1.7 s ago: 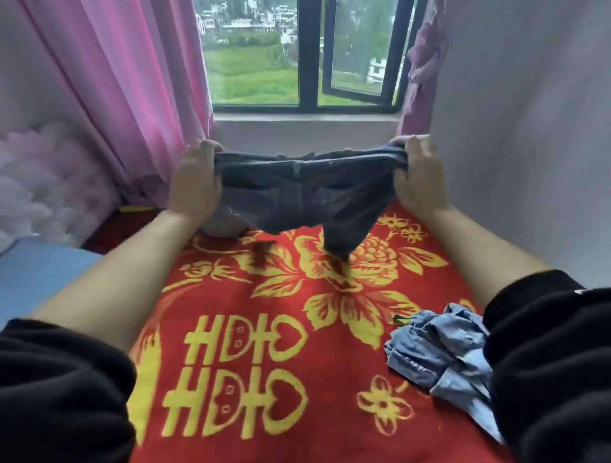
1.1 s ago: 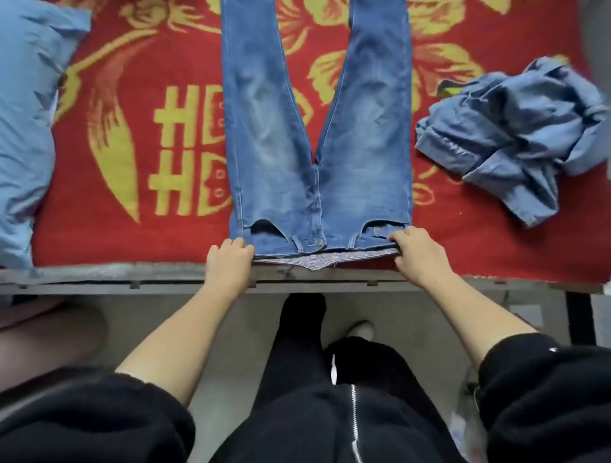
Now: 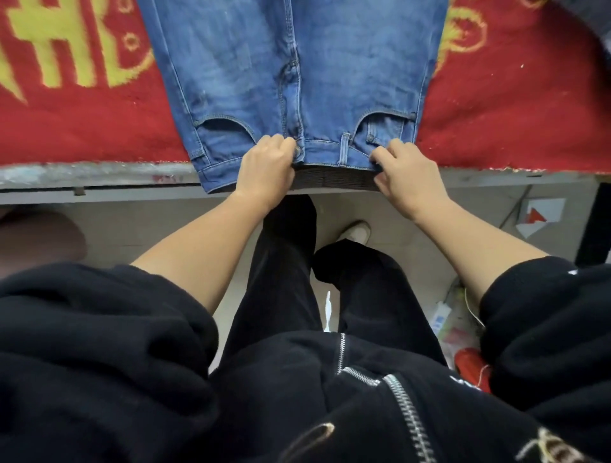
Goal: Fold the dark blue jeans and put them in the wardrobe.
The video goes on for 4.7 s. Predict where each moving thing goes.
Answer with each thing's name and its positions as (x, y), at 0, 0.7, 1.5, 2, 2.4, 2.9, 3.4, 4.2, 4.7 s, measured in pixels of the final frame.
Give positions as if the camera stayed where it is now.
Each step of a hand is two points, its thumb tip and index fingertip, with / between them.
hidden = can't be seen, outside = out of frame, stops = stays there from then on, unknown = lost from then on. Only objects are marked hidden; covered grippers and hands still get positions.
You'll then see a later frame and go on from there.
dark blue jeans: (298, 81) (299, 95) (237, 72) (223, 56) (215, 47) (221, 71) (216, 35) outside outside
left hand: (273, 172)/(281, 165) (333, 160)/(339, 143) (223, 110)/(245, 126) (204, 145)/(184, 146) (177, 66)/(172, 92) (188, 139)/(170, 145) (183, 20)/(182, 28) (144, 18)/(142, 21) outside
right hand: (384, 175)/(380, 160) (434, 81)/(440, 80) (219, 22)/outside (155, 70)/(174, 22) outside (243, 92)/(303, 85) outside outside outside

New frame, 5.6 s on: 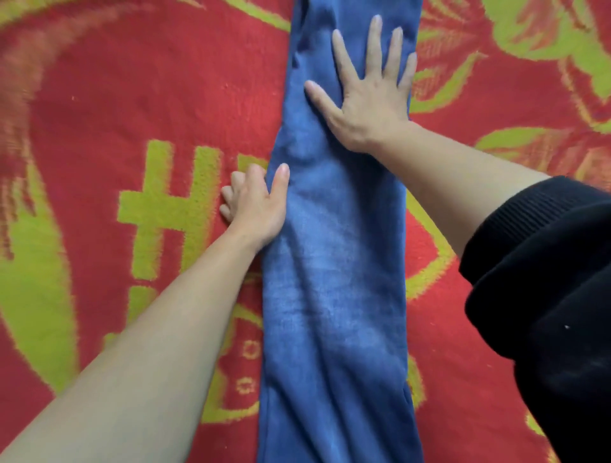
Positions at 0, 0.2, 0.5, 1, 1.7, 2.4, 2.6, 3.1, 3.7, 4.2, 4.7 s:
dark blue jeans: (339, 229) (337, 234) (332, 287) (338, 370) outside outside outside hidden hidden outside outside
left hand: (281, 168)/(267, 188) (284, 166)/(267, 183) (289, 165)/(263, 173) (320, 409)/(278, 397) outside outside outside unknown
right hand: (312, 82)/(342, 33) (308, 84)/(339, 31) (327, 177)/(349, 126) (376, 393)/(411, 349) outside outside outside outside unknown

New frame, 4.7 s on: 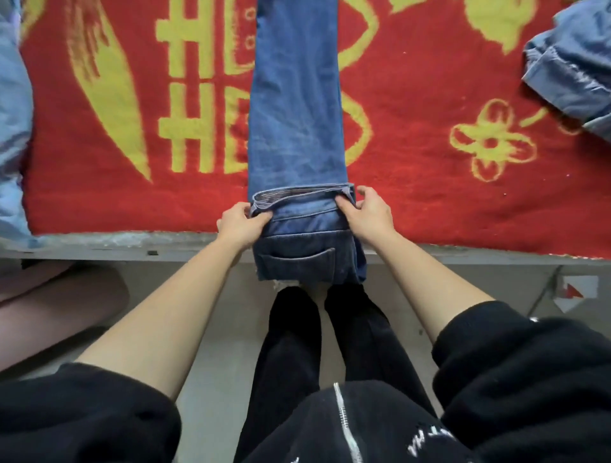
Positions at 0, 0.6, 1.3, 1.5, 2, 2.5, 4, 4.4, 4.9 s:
dark blue jeans: (301, 158) (298, 162) (300, 189) (300, 202) (305, 232) (304, 236) (301, 99) (301, 94) (302, 100)
left hand: (274, 209)/(260, 213) (272, 174)/(258, 173) (280, 223)/(266, 231) (284, 244)/(263, 239) (278, 258)/(263, 255) (280, 255)/(256, 238) (255, 50)/(242, 70) (258, 56)/(245, 74) (269, 57)/(252, 51)
right hand: (338, 196)/(354, 190) (329, 158)/(343, 165) (326, 212)/(344, 220) (323, 213)/(355, 216) (313, 269)/(356, 239) (344, 308)/(332, 278) (319, 46)/(332, 47) (319, 42)/(337, 49) (321, 12)/(341, 15)

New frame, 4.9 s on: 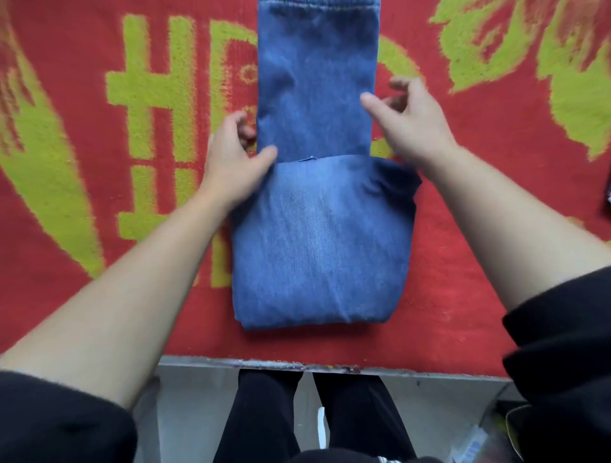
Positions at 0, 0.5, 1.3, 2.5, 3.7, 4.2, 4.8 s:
dark blue jeans: (320, 200) (323, 200) (321, 244) (273, 407) hidden hidden hidden
left hand: (277, 147)/(251, 125) (275, 138)/(288, 104) (300, 235)/(289, 174) outside/(211, 447) unknown
right hand: (358, 97)/(382, 90) (372, 129)/(367, 115) (348, 237)/(348, 162) (331, 462)/(315, 422) unknown

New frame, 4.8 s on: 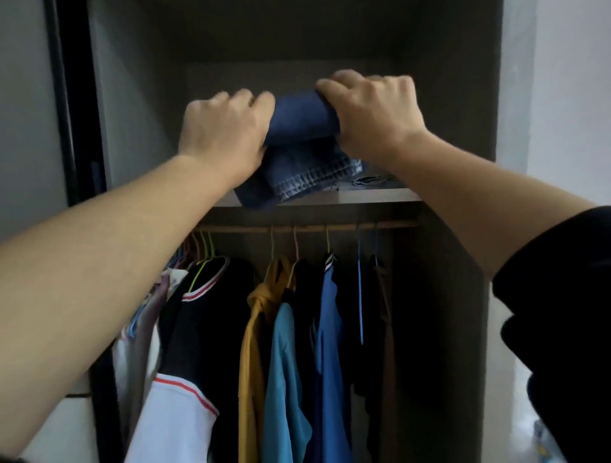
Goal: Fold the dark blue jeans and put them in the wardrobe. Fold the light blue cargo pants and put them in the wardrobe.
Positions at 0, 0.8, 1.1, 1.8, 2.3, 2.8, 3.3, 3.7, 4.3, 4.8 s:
dark blue jeans: (298, 143) (355, 159) (359, 163) (357, 162) (357, 162) (357, 162) hidden hidden hidden hidden
left hand: (258, 136)/(257, 100) (346, 177)/(346, 156) (348, 178)/(350, 162) (327, 156)/(321, 138) (299, 219)/(290, 182) outside unknown
right hand: (338, 125)/(325, 80) (383, 173)/(375, 152) (387, 182)/(376, 163) (373, 149)/(381, 129) (388, 218)/(397, 180) outside unknown

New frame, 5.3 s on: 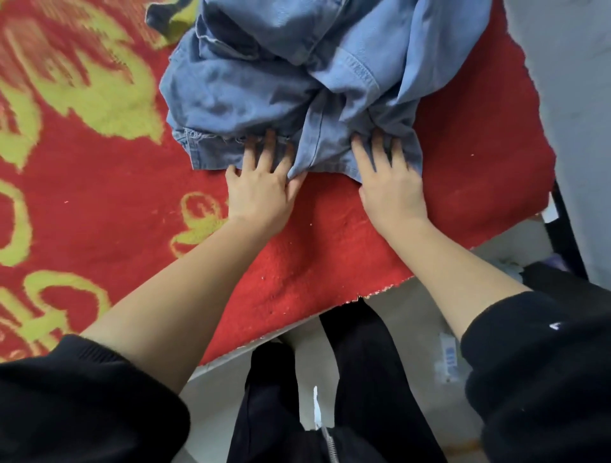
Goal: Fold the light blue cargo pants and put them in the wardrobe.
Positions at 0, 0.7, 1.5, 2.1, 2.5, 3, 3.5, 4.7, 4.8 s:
light blue cargo pants: (320, 76) (179, 246) outside (178, 229) (190, 248) (84, 351) (140, 361) outside outside
left hand: (301, 174)/(287, 152) (115, 319)/(121, 317) (144, 294)/(117, 264) (130, 265)/(137, 253) (169, 173)/(165, 180) (143, 250)/(143, 226) (143, 322)/(118, 298) (142, 351)/(115, 355) (120, 363)/(79, 364)
right hand: (370, 176)/(364, 140) (206, 310)/(190, 292) (207, 241)/(232, 191) (262, 227)/(271, 216) (257, 265)/(252, 257) (230, 119)/(221, 123) (318, 271)/(332, 258) (237, 283)/(242, 248) (227, 291)/(236, 257)

